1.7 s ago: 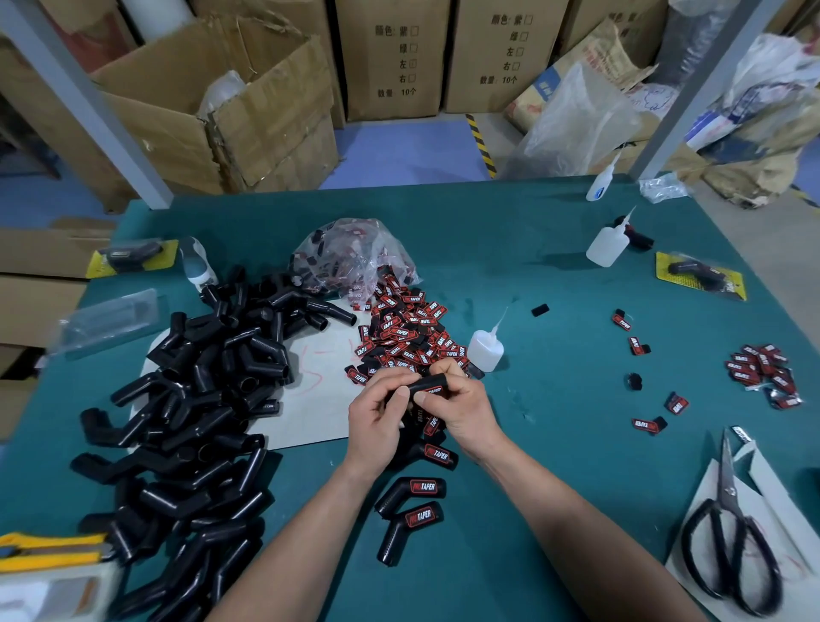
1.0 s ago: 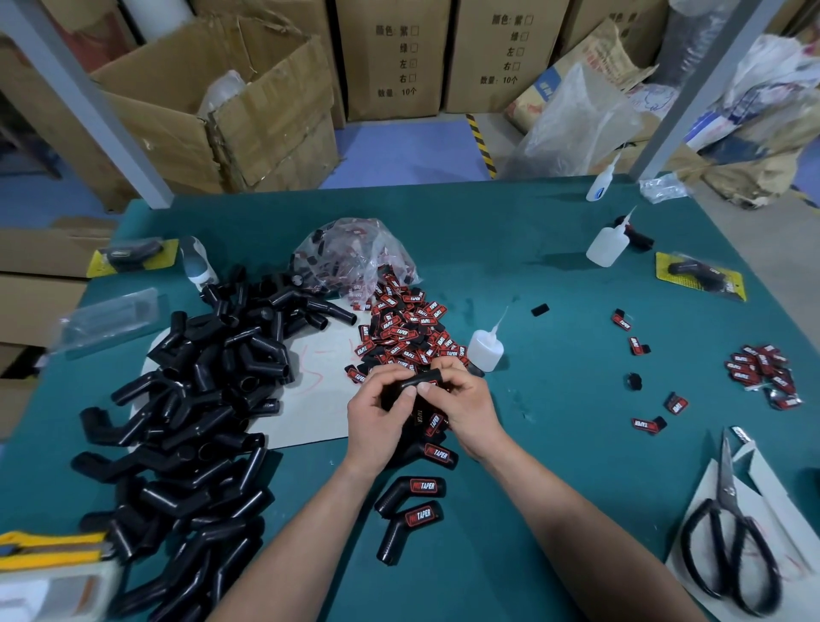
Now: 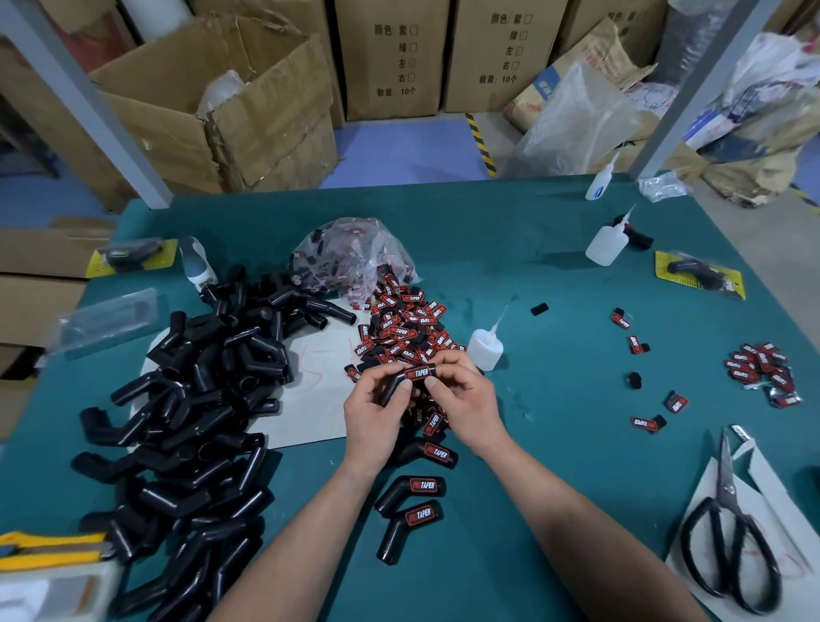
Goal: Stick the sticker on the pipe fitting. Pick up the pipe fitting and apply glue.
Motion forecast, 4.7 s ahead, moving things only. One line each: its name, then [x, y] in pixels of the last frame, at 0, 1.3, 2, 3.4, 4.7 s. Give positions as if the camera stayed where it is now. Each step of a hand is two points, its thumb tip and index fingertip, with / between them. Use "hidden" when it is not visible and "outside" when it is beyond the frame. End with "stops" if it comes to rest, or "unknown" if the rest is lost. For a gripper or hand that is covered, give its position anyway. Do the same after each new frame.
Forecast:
black angled pipe fitting with red sticker: [407, 376] [400, 385] [403, 384] [508, 378] [533, 363]
black angled pipe fitting: [331, 309] [331, 309] [331, 309] [331, 309] [337, 329]
left hand: [405, 381]/[401, 365] [405, 384]/[409, 368] [405, 385]/[407, 373] [411, 383]/[420, 382] [360, 366]/[325, 348]
right hand: [427, 377]/[422, 377] [420, 381]/[417, 368] [420, 386]/[428, 367] [512, 392]/[515, 376] [363, 335]/[360, 314]

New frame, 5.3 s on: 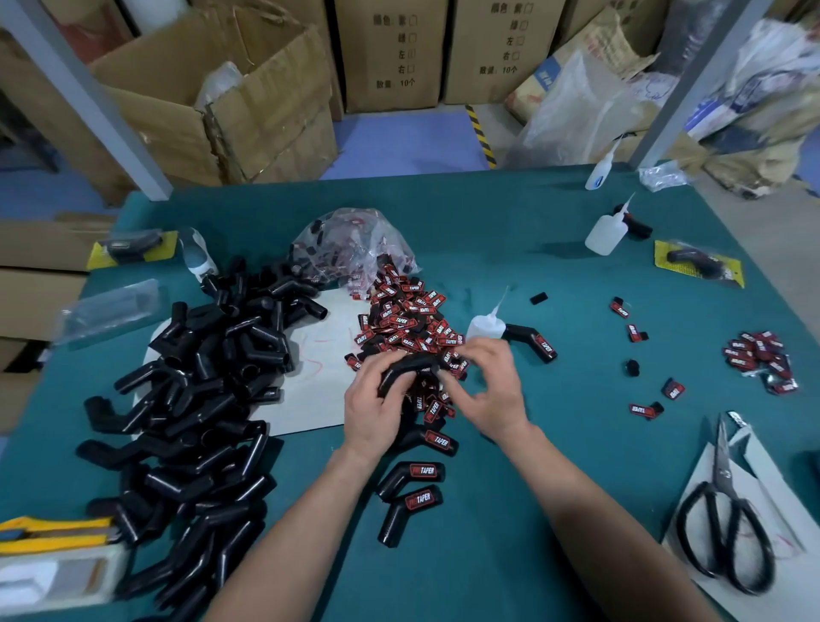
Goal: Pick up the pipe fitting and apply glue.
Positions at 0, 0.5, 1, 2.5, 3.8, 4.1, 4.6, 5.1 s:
black angled pipe fitting: [405, 365] [388, 355] [387, 355] [391, 354] stops
left hand: [406, 369]/[405, 350] [398, 363]/[385, 344] [394, 362]/[385, 339] [397, 361]/[390, 334] [401, 365]/[395, 344] stops
right hand: [446, 366]/[460, 344] [478, 337]/[490, 313] [492, 335]/[481, 335] [497, 325]/[488, 337] stops

